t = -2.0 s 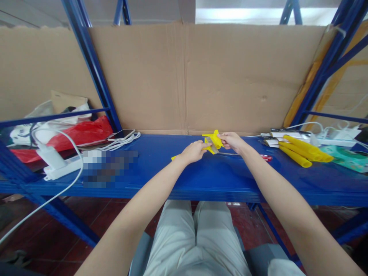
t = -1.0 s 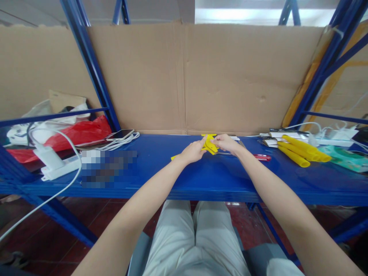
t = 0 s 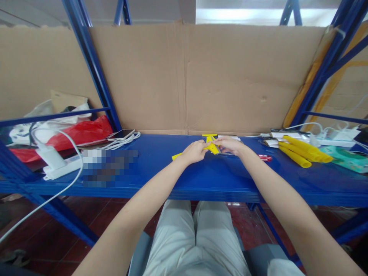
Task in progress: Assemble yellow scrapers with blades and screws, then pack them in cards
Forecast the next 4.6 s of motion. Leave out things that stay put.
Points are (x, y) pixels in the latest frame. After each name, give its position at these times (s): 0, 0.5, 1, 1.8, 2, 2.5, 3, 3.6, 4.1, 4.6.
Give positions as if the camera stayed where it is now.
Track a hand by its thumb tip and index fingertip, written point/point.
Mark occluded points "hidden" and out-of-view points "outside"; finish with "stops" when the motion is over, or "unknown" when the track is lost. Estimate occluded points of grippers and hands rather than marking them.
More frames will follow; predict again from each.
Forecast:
yellow clamp plate with blade: (213, 147) (212, 147) (212, 147) (214, 150) stops
left hand: (206, 150)/(211, 144) (205, 149)/(211, 144) (205, 149)/(211, 143) (207, 152)/(213, 147) (208, 153)/(213, 149) stops
right hand: (208, 142)/(214, 145) (207, 142)/(214, 145) (210, 147)/(212, 147) (237, 145)/(232, 142) (235, 145)/(231, 141) (235, 144)/(233, 145) (228, 144)/(229, 145) (213, 146)/(212, 148) (212, 145)/(210, 148) (211, 143)/(210, 140)

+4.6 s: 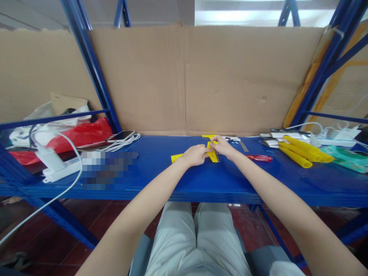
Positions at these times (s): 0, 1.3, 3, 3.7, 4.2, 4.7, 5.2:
yellow clamp plate with blade: (213, 153) (210, 148) (201, 140) stops
left hand: (207, 155)/(212, 152) (204, 151)/(206, 142) (202, 149)/(203, 147) stops
right hand: (211, 143)/(210, 141) (207, 149)/(209, 150) unknown

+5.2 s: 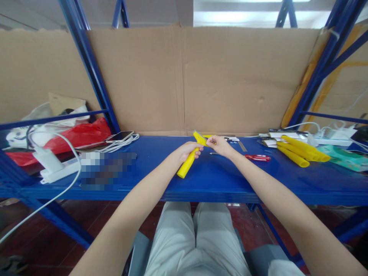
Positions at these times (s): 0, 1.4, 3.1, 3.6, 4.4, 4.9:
yellow T-shaped scraper: (191, 156) (191, 156) (188, 154) (184, 154) stops
yellow clamp plate with blade: (201, 139) (201, 138) (194, 137) (191, 140) stops
red-handled screwdriver: (244, 156) (244, 156) (244, 156) (239, 156) (219, 143) (221, 145)
left hand: (203, 147)/(203, 145) (203, 146)/(204, 143) (196, 146)/(196, 143) (193, 148)/(192, 145) stops
right hand: (207, 143)/(207, 144) (206, 142)/(206, 138) (237, 153)/(239, 147) (247, 160)/(249, 159) (232, 146)/(232, 144) (231, 147)/(232, 145)

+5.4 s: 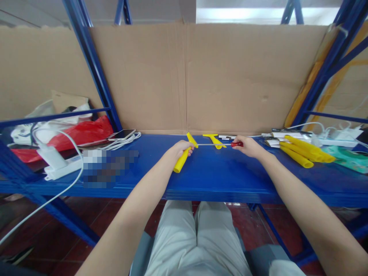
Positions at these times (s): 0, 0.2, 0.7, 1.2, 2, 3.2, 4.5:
right hand: (234, 146)/(234, 145) (233, 147)/(234, 145) (234, 147)/(234, 146) (233, 147)/(233, 146) (228, 151)/(229, 148) (227, 150)/(228, 151) (228, 150)/(230, 148)

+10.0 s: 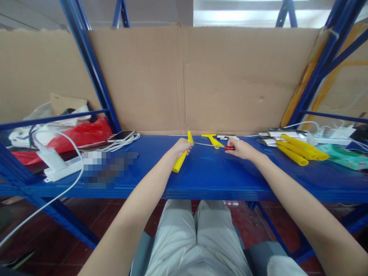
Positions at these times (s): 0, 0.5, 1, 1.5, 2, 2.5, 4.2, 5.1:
yellow T-shaped scraper: (184, 153) (184, 153) (184, 153) (184, 153) (184, 153) (184, 153) (186, 151) (193, 150)
yellow clamp plate with blade: (190, 138) (190, 138) (190, 138) (190, 138) (191, 138) (190, 138) (197, 139) (209, 142)
left hand: (193, 147)/(192, 145) (193, 147)/(193, 146) (193, 146)/(193, 146) (193, 146)/(193, 146) (192, 147)/(193, 145) (193, 147)/(194, 146) (194, 146)/(198, 137) (201, 148)/(209, 143)
right hand: (226, 151)/(228, 148) (225, 150)/(227, 151) (226, 151)/(229, 149) (225, 151)/(228, 152) (225, 152)/(228, 152) (225, 152)/(229, 152) (228, 153)/(229, 154) (233, 145)/(228, 147)

